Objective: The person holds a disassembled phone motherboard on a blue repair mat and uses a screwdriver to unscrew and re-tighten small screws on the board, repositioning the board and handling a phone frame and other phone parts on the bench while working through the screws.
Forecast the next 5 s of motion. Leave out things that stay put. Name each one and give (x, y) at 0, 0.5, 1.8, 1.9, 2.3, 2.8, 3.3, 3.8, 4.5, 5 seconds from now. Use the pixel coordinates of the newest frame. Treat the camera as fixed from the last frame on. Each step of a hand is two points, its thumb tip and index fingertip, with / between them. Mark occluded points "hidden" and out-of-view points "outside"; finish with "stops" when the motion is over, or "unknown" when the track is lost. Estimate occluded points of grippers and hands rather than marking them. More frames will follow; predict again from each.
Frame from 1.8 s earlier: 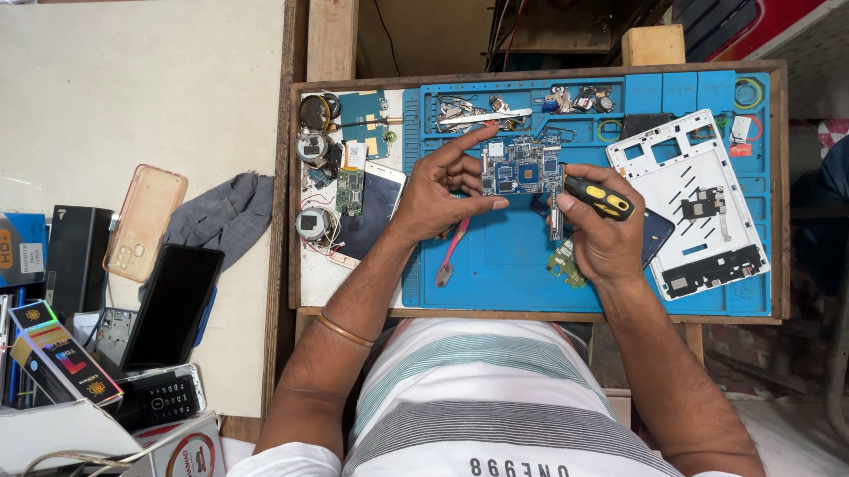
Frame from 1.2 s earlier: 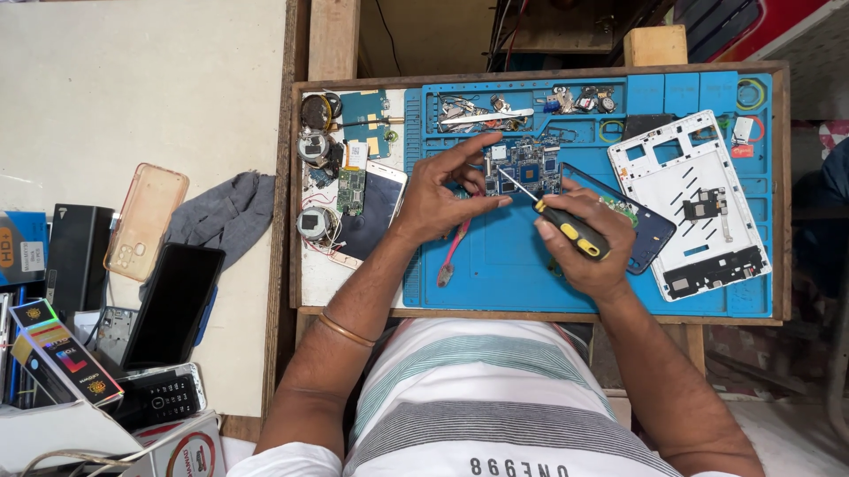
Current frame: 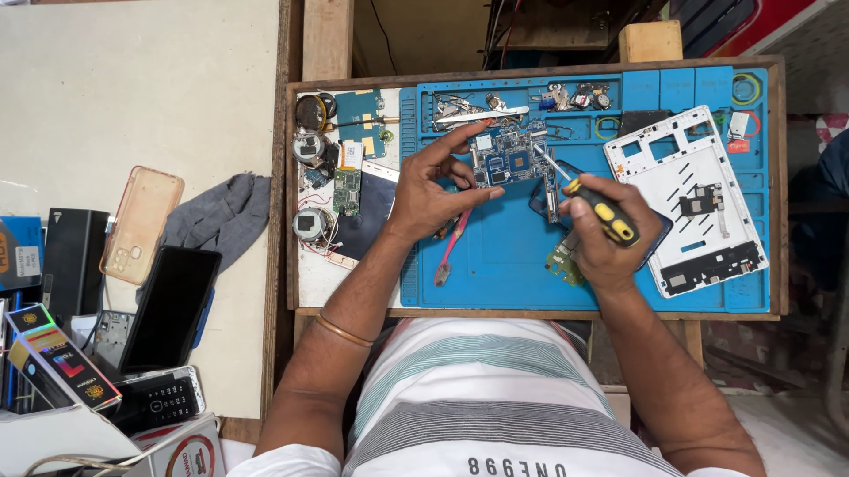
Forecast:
black and yellow screwdriver: (589, 200) (612, 174) (585, 192) stops
left hand: (499, 198)/(487, 127) (497, 198)/(484, 131) (503, 203)/(487, 139) (503, 205)/(486, 141) (505, 207)/(486, 140) (506, 210)/(492, 140) (504, 209)/(492, 145) (505, 204)/(488, 134) (506, 204)/(486, 137) (507, 210)/(492, 142)
right hand: (577, 201)/(586, 179) (602, 177)/(608, 155) (561, 195)/(569, 167) (560, 195)/(568, 168) (561, 194)/(565, 168) stops

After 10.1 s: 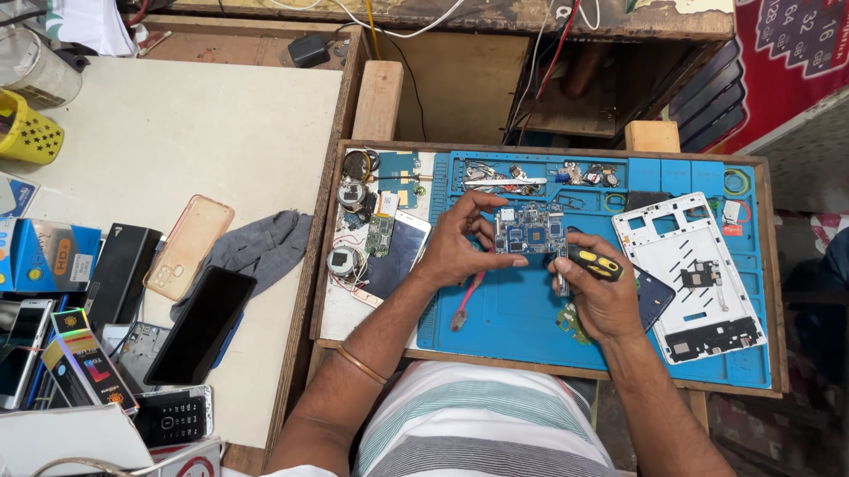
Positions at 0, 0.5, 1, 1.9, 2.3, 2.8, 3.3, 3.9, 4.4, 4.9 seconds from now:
black and yellow screwdriver: (588, 258) (590, 259) (588, 262) (590, 262) (589, 261) (587, 260) (586, 258) (587, 259) (572, 272) (560, 276)
right hand: (563, 263)/(564, 240) (566, 265)/(566, 241) (563, 268)/(564, 243) (565, 265)/(564, 242) (566, 265)/(565, 241) (562, 257)/(563, 237) (562, 256)/(562, 237) (562, 256)/(562, 236) (556, 276)/(566, 252) (543, 280)/(548, 254)

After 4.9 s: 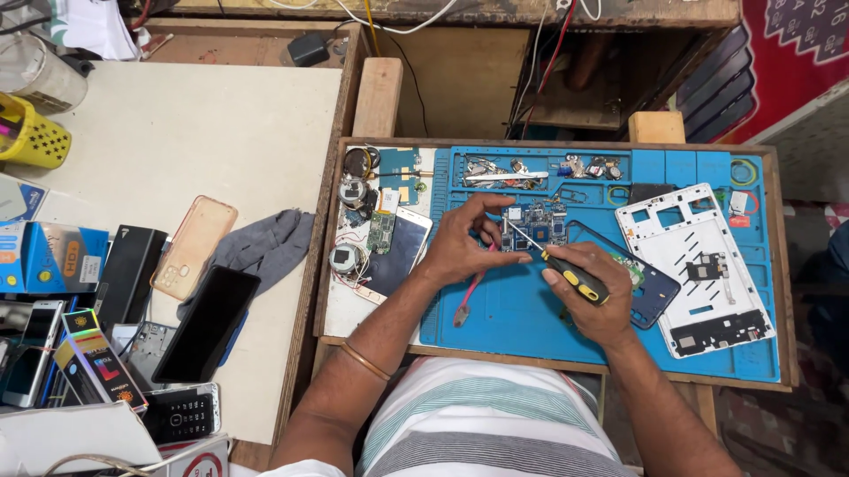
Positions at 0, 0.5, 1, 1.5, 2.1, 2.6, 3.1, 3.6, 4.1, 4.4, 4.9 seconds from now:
black and yellow screwdriver: (564, 270) (568, 279) (606, 250) (595, 244) (595, 249) (596, 248) (591, 250) (592, 250) stops
right hand: (547, 275)/(552, 249) (554, 282)/(551, 263) (596, 246)/(597, 229) (578, 244)/(582, 223) (570, 252)/(574, 229) stops

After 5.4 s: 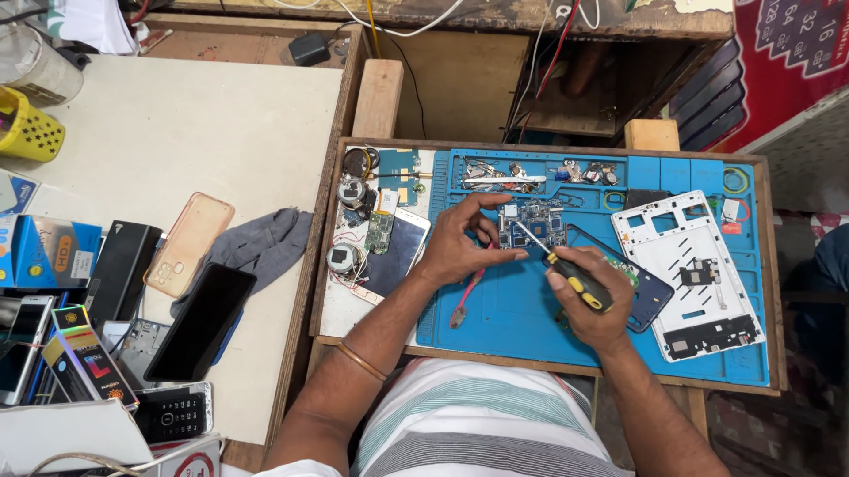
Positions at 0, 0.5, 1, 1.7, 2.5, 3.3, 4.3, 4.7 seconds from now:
black and yellow screwdriver: (568, 273) (564, 273) (565, 273) (607, 255) (594, 254) (580, 275) (572, 274) (605, 257)
right hand: (552, 278)/(558, 251) (550, 276)/(555, 250) (551, 277)/(554, 252) (595, 251)/(602, 232) (574, 254)/(584, 232) (566, 276)/(574, 250) (556, 278)/(557, 254) (594, 258)/(597, 237)

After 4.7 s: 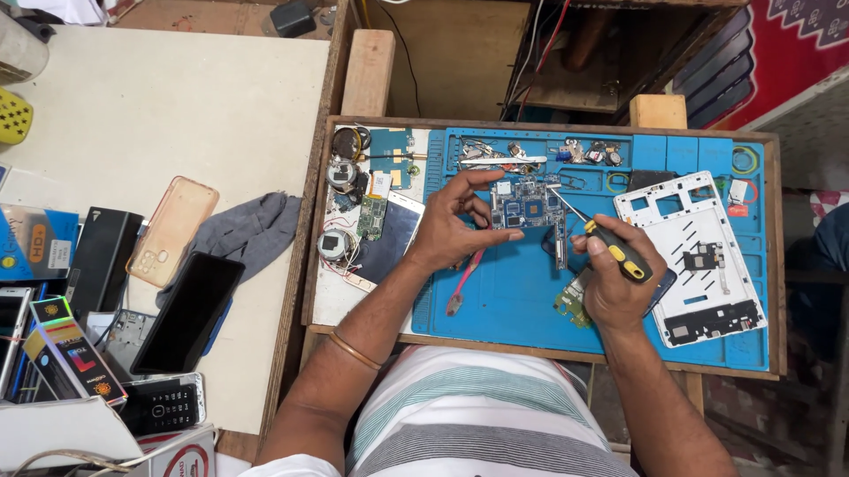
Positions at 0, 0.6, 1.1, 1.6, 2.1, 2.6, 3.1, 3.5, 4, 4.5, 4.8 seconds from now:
right hand: (594, 242)/(598, 220) (587, 235)/(591, 212) (573, 242)/(581, 217) stops

